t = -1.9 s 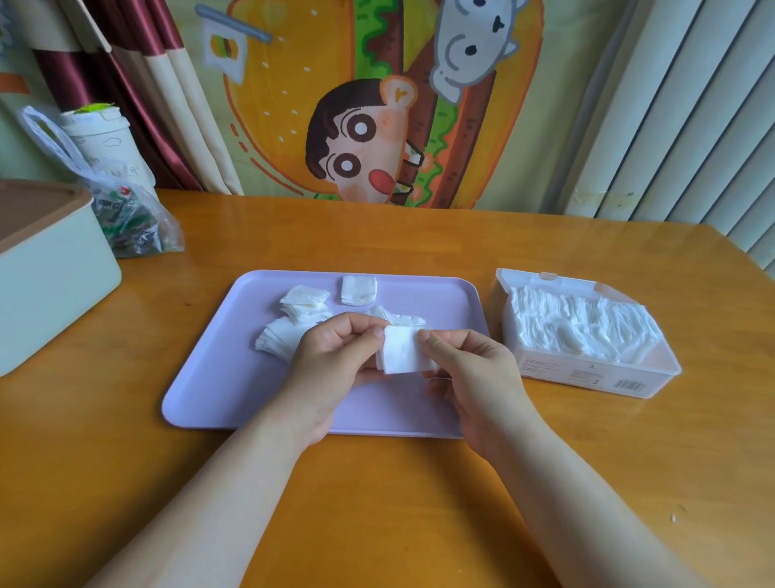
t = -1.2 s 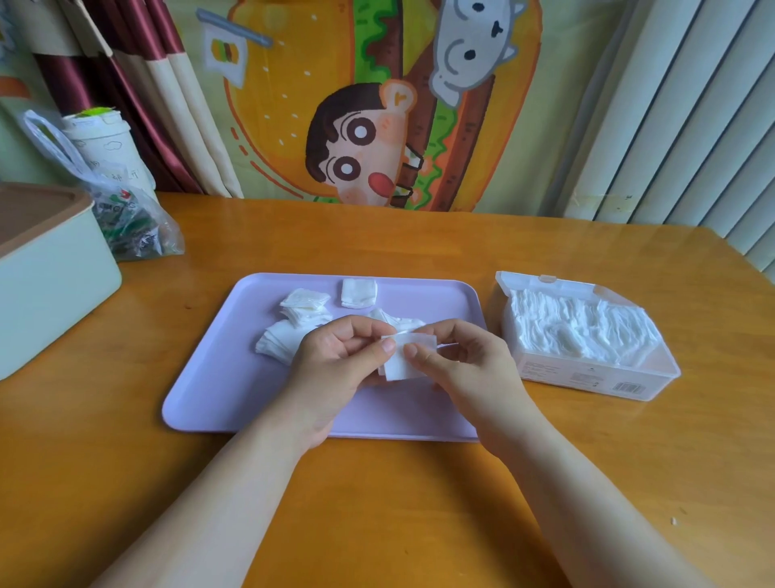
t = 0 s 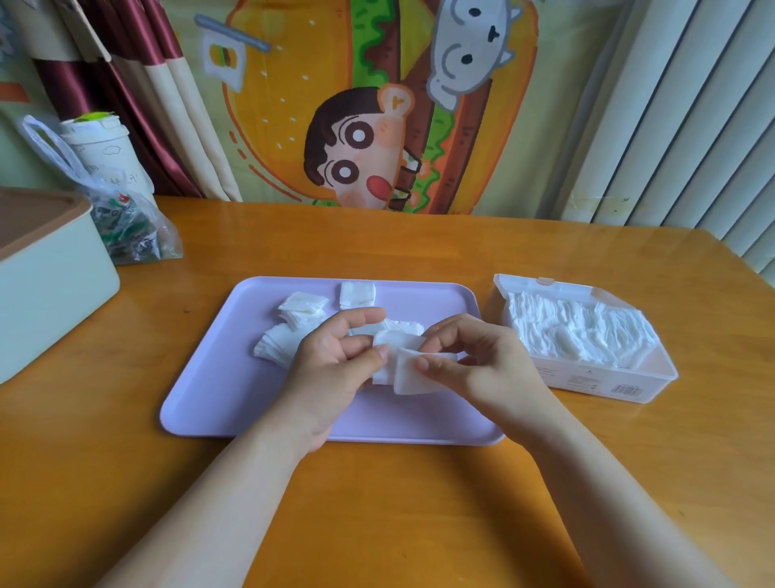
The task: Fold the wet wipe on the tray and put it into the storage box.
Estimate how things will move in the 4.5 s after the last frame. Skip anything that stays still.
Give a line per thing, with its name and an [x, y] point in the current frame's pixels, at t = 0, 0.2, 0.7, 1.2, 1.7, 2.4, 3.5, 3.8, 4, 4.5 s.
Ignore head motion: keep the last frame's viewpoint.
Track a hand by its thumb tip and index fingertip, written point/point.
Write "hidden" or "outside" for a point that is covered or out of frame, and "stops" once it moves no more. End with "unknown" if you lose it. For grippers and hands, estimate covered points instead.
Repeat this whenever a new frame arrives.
stack of white wipes: [414, 367] [411, 367] [413, 371] [413, 370] [408, 370] [412, 374] [444, 334] stops
white wipe pile: [387, 329] [387, 329] [387, 329] [387, 329] [387, 329] [387, 329] [387, 329] [395, 365] [394, 364] [384, 366]
left hand: [391, 347]/[389, 317] [384, 350]/[388, 317] [393, 355]/[404, 332] [389, 359]/[406, 334] [384, 344]/[400, 335] [390, 350]/[408, 341] [400, 365]/[386, 345] [385, 373]/[387, 329] [388, 376]/[390, 345] [376, 373]/[386, 346]
right hand: [416, 364]/[425, 362] [412, 360]/[418, 357] [408, 355]/[416, 354] [408, 357]/[414, 351] [406, 358]/[416, 358] [410, 359]/[420, 362] [454, 331]/[451, 341] [451, 334]/[443, 339] stops

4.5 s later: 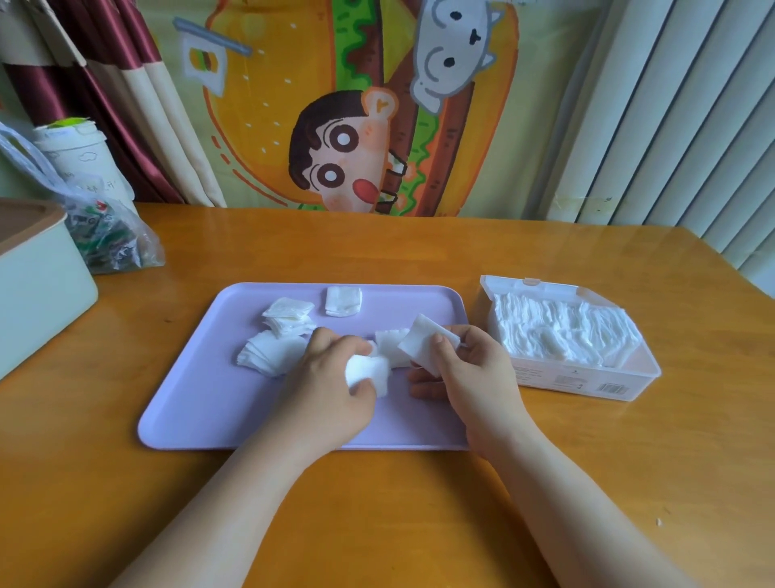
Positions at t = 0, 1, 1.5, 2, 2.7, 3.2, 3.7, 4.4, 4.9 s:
stack of white wipes: [427, 343] [398, 363] [391, 361] [430, 339] [405, 366] [398, 376] [393, 365] [395, 372] [457, 315]
white wipe pile: [367, 373] [387, 364] hidden hidden hidden hidden hidden hidden hidden
white square wipe: hidden hidden hidden [364, 366] [393, 369] [391, 376] [385, 355] hidden hidden
white folded wipe: [391, 346] [391, 346] [391, 346] [391, 346] [391, 346] [391, 346] [391, 346] [391, 346] [408, 347]
left hand: [363, 379]/[372, 351] [380, 359]/[377, 352] [385, 355]/[378, 352] [360, 380]/[345, 367] [386, 361]/[388, 354] [388, 366]/[394, 354] [369, 341]/[376, 329] [390, 360]/[383, 355] [406, 350]/[399, 316]
right hand: [439, 337]/[429, 341] [406, 347]/[387, 351] [401, 344]/[375, 353] [436, 338]/[433, 334] [407, 359]/[392, 363] [414, 359]/[386, 368] [414, 351]/[385, 361] [406, 344]/[386, 366] [465, 310]/[464, 307]

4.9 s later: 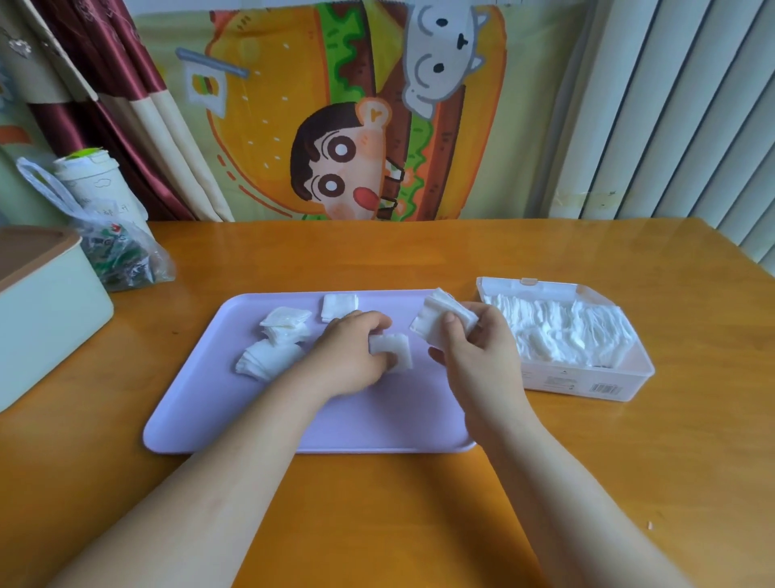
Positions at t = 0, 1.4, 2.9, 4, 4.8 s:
stack of white wipes: [442, 319] [428, 399] [636, 331] [562, 346] hidden
small pile of white wipes: [286, 324] [286, 324] [286, 324] [286, 324] [303, 317]
fanned pile of white wipes: [268, 359] [268, 359] [268, 359] [268, 359] [297, 347]
left hand: [397, 355]/[391, 321] [409, 393]/[403, 369] [601, 364]/[626, 355] [530, 359]/[538, 351] [302, 353]/[319, 323]
right hand: [449, 314]/[448, 311] [433, 396]/[418, 370] [627, 332]/[649, 353] [587, 351]/[575, 353] [330, 343]/[332, 297]

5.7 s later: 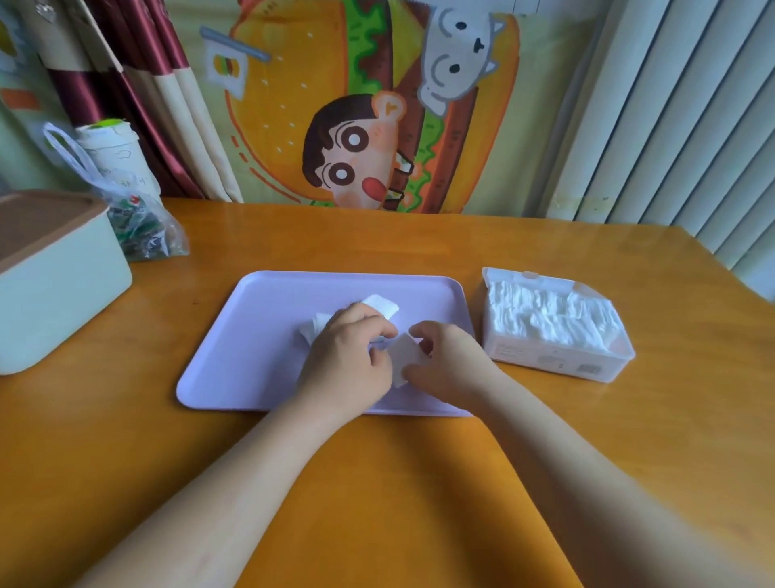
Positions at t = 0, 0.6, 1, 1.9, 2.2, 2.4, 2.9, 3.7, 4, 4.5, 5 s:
white folded square wipe: [406, 359] [404, 334] [409, 331] [424, 326] [401, 334] [398, 336] [398, 341] [438, 320] [437, 321] [420, 314] [404, 330]
small pile of white wipes: [379, 307] [379, 307] [379, 307] [379, 307] [379, 307] [379, 307] [379, 307] [383, 337] [383, 345] [407, 335] [402, 333]
left hand: [369, 352]/[391, 338] [384, 335]/[388, 344] [376, 332]/[391, 337] [373, 317]/[377, 324] [383, 328]/[384, 327] [381, 326]/[381, 325] [384, 327]/[386, 327] [394, 350]/[388, 322] [384, 349]/[390, 338] [387, 325]/[390, 316] [386, 319]/[386, 313]
right hand: [411, 367]/[409, 334] [409, 335]/[399, 336] [423, 319]/[401, 325] [435, 317]/[415, 326] [423, 324]/[401, 324] [420, 329]/[393, 327] [408, 327]/[389, 335] [447, 320]/[439, 318] [445, 321]/[439, 319] [421, 328]/[412, 318] [427, 314]/[396, 323]

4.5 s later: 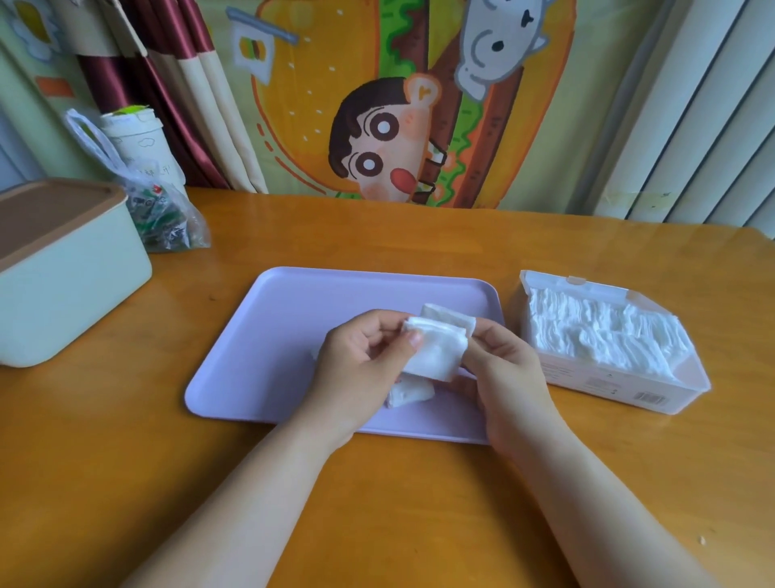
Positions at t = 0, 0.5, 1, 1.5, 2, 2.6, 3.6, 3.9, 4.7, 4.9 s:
white folded square wipe: [449, 324] [431, 342] [433, 334] [464, 332] [459, 336] [435, 347] [428, 347] [427, 351] [431, 342] [464, 331]
few white square wipes: [411, 389] [411, 389] [411, 389] [408, 385] [406, 368] [426, 360] hidden hidden hidden hidden
left hand: [411, 336]/[416, 326] [411, 329]/[411, 322] [416, 347]/[426, 333] [404, 382]/[402, 358] [398, 375]/[421, 340] [417, 356]/[422, 339] [422, 362]/[418, 348] [418, 361]/[417, 355] [422, 353]/[423, 346] [450, 342]/[463, 334]
right hand: [451, 340]/[440, 329] [458, 326]/[422, 334] [432, 348]/[428, 333] [465, 327]/[465, 333] [458, 332]/[461, 333] [441, 363]/[419, 340] [461, 373]/[457, 310] [462, 366]/[461, 304] [433, 359]/[445, 296] [470, 349]/[482, 309]

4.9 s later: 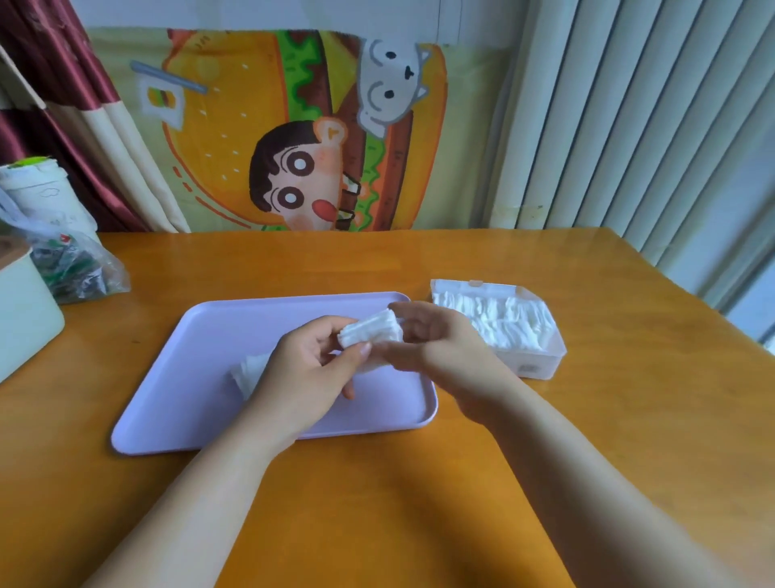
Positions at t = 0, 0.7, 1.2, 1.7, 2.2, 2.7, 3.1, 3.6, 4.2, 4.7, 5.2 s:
white folded square wipe: [372, 333] [585, 314] [553, 316] [538, 332] hidden hidden hidden hidden hidden hidden hidden
fanned pile of white wipes: [249, 375] [249, 375] [249, 375] [249, 375] [249, 375] [305, 381] [349, 386] [350, 376] [362, 370] [357, 371] [356, 376]
left hand: [361, 345]/[370, 336] [558, 341]/[566, 342] [538, 344]/[539, 354] [520, 346]/[527, 351] [514, 359]/[525, 363] [303, 371]/[291, 351] [336, 377]/[347, 346] [344, 381]/[344, 362] [345, 380]/[349, 345] [335, 359]/[344, 366] [339, 360]/[348, 356]
right hand: [375, 347]/[388, 314] [583, 325]/[581, 328] [539, 322]/[580, 332] [523, 333]/[555, 345] [543, 335]/[560, 347] [343, 393]/[336, 401] [364, 382]/[370, 348] [348, 387]/[354, 349] [361, 376]/[364, 359] [359, 374]/[363, 340] [362, 373]/[371, 363]

